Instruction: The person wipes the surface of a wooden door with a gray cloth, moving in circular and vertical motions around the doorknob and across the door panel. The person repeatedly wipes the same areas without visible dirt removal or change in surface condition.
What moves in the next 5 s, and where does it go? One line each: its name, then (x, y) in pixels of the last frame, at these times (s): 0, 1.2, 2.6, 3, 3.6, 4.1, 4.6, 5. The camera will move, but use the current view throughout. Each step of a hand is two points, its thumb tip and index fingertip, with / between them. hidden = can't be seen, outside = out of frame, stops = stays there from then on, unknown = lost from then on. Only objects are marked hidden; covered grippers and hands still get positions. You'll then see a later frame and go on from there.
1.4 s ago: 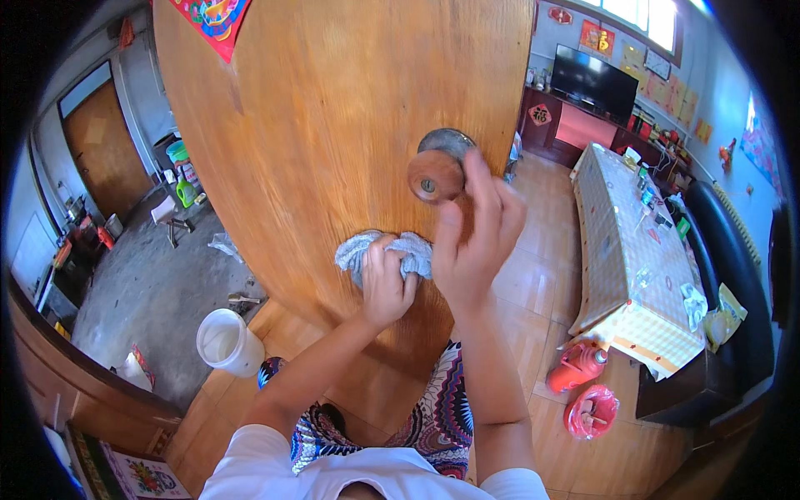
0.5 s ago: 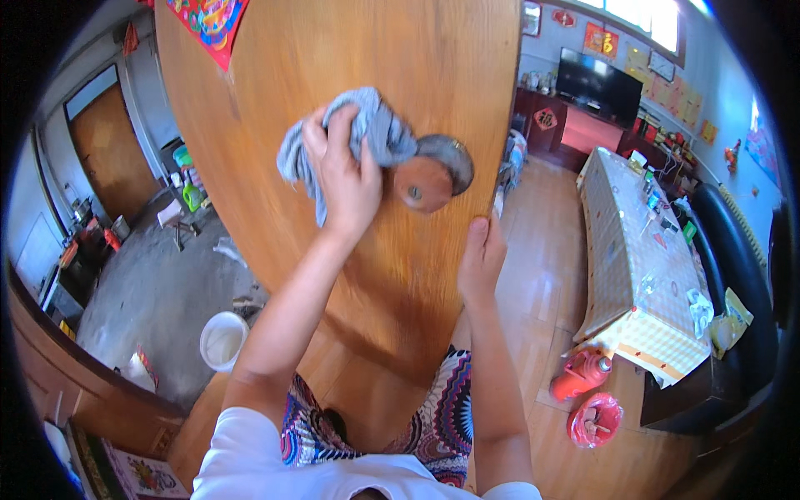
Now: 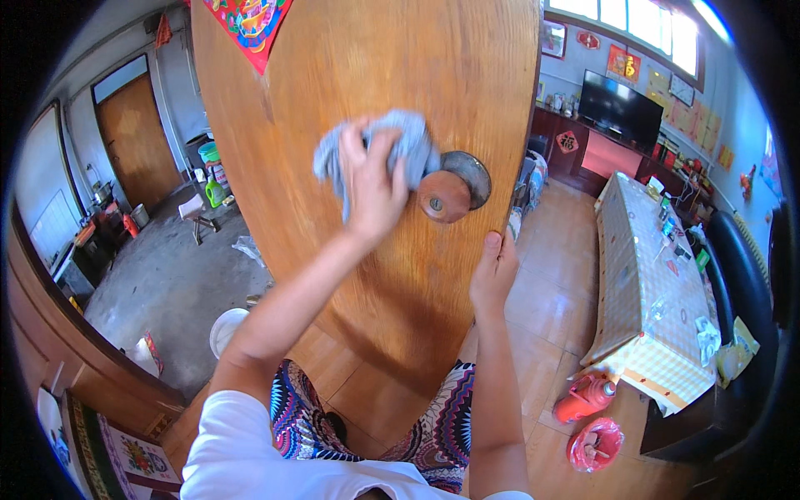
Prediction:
gray cloth: (375, 152) (372, 178) (400, 79) (400, 121) (427, 77) outside (385, 52) (365, 101)
left hand: (394, 158)/(394, 135) (398, 188)/(396, 164) (437, 86)/(434, 58) (424, 139)/(429, 115) (455, 102)/(461, 73) outside (422, 50)/(412, 25) (369, 89)/(380, 67)
right hand: (489, 229)/(487, 227) (499, 231)/(492, 233) (496, 234)/(490, 228) (489, 231)/(484, 226) (487, 231)/(484, 229) (484, 230)/(482, 225) (491, 230)/(487, 227) (473, 224)/(534, 191)

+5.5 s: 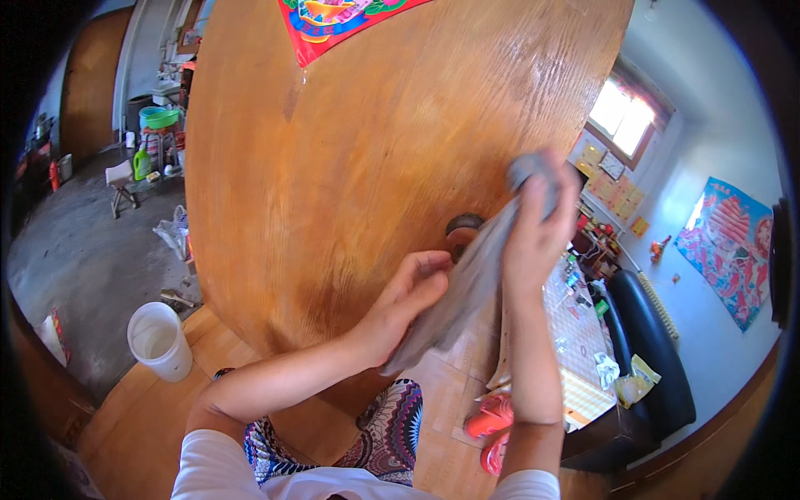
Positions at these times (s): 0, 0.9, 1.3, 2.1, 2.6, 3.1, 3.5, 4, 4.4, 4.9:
gray cloth: (472, 269) (529, 171) (568, 131) (575, 138) (555, 146) (550, 177) (535, 175) (552, 185) (542, 183) (570, 169)
left hand: (443, 276)/(446, 257) (491, 268)/(482, 242) (496, 274)/(490, 249) (503, 277)/(497, 252) (501, 275)/(493, 249) (493, 267)/(486, 241) (490, 267)/(483, 241) unknown
right hand: (529, 176)/(543, 151) (548, 92)/(547, 81) (574, 25)/(574, 16) (576, 18)/(579, 14) (578, 26)/(573, 17) (559, 62)/(545, 46) (564, 64)/(549, 44) (559, 65)/(545, 49) (561, 66)/(547, 46) (581, 46)/(569, 25)

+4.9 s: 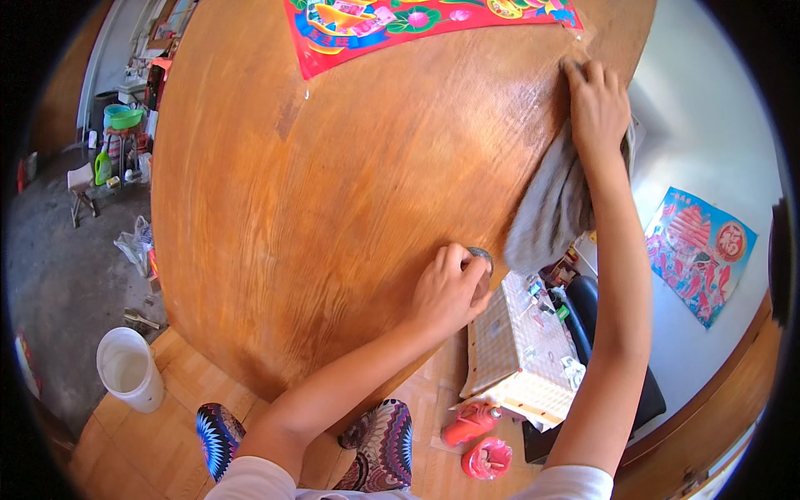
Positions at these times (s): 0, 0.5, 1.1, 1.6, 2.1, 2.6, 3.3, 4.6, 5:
gray cloth: (554, 197) (562, 181) (540, 190) (545, 167) (559, 180) (523, 269) (525, 252) (521, 222) (515, 256)
right hand: (579, 84)/(571, 62) (586, 73)/(577, 50) (575, 79)/(570, 53) (582, 65)/(564, 35) (606, 94)/(589, 66) (532, 194)/(513, 174) (544, 172)/(528, 152) (562, 126)/(559, 110) (542, 176)/(530, 161)

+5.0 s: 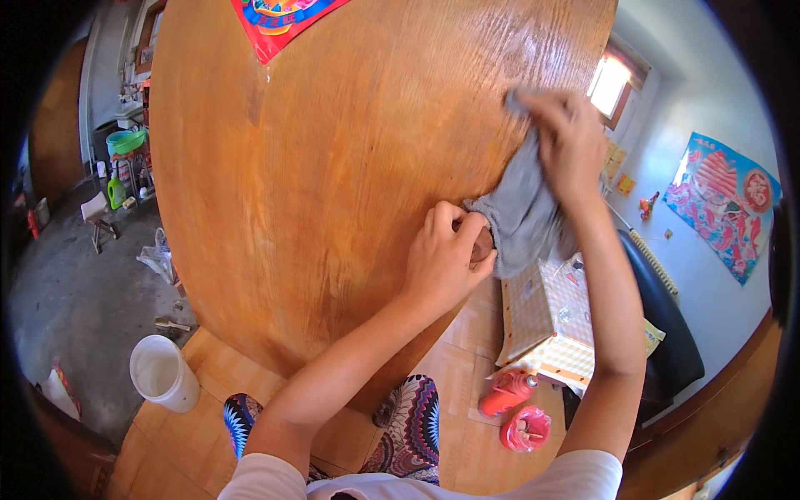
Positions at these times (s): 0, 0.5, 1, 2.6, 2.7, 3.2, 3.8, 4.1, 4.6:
gray cloth: (525, 210) (504, 249) (516, 178) outside (478, 1) (472, 76) (399, 192) (444, 90) (381, 217)
left hand: (485, 251)/(479, 225) (485, 254)/(475, 227) (474, 253)/(468, 226) (529, 0)/outside (525, 4)/outside (486, 78)/(501, 69) (403, 207)/(418, 199) (458, 86)/(460, 71) (392, 220)/(395, 213)
right hand: (543, 115)/(524, 99) (502, 206)/(484, 192) (539, 68)/(526, 45) (506, 197)/(479, 212) (507, 197)/(480, 213) (510, 198)/(481, 205) (509, 195)/(487, 215) stops

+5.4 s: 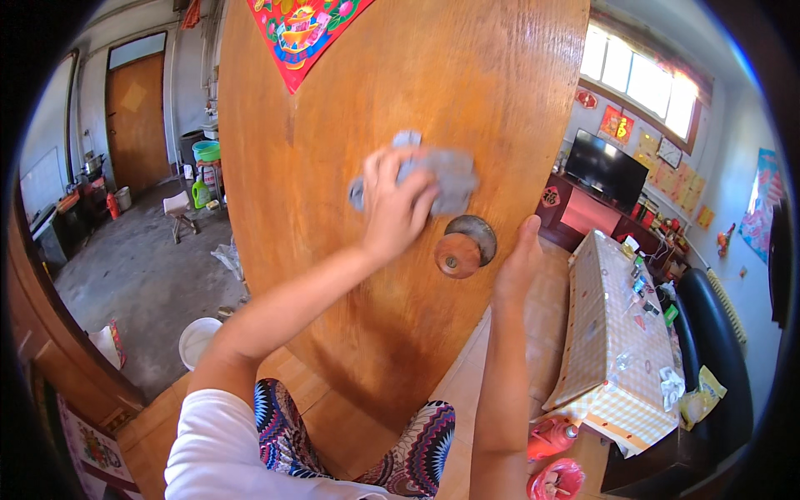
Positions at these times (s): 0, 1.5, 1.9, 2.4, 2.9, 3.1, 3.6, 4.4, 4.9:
gray cloth: (422, 179) (487, 74) (499, 75) (491, 109) (464, 153) (499, 68) (501, 105) (513, 9) (514, 85)
left hand: (432, 185)/(430, 177) (532, 104)/(522, 83) (537, 104)/(529, 79) (522, 128)/(522, 105) (485, 169)/(486, 142) (538, 86)/(533, 61) (538, 118)/(535, 90) (567, 27)/(558, 6) (556, 105)/(554, 81)
right hand: (535, 214)/(512, 236) (526, 212)/(505, 235) (524, 212)/(504, 235) (527, 212)/(507, 236) (527, 213)/(506, 237) (524, 211)/(505, 236) stops

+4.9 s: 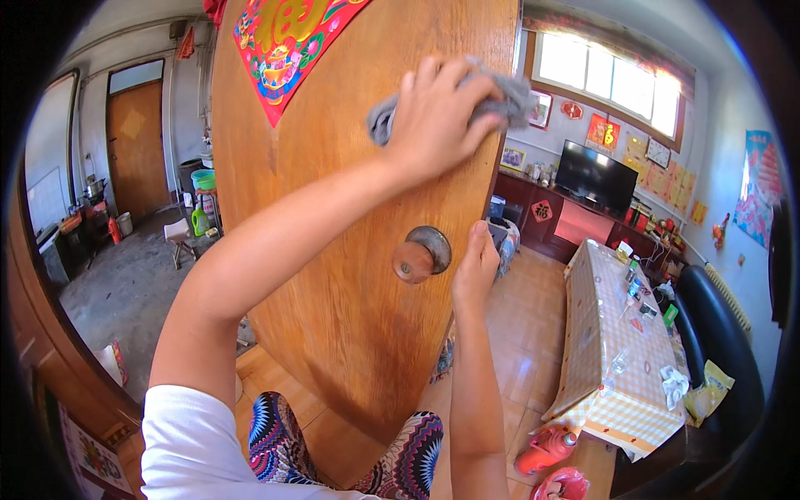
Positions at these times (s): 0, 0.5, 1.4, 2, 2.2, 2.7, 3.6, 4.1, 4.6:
gray cloth: (456, 102) (471, 79) (452, 125) (433, 150) (452, 76) (429, 156) (402, 86) (389, 165) (383, 176)
left hand: (498, 115)/(494, 92) (516, 91)/(508, 69) (488, 128)/(481, 107) (459, 165)/(461, 145) (491, 85)/(487, 62) (458, 169)/(459, 147) (431, 83)/(423, 67) (408, 175)/(398, 158) (399, 178)/(395, 163)

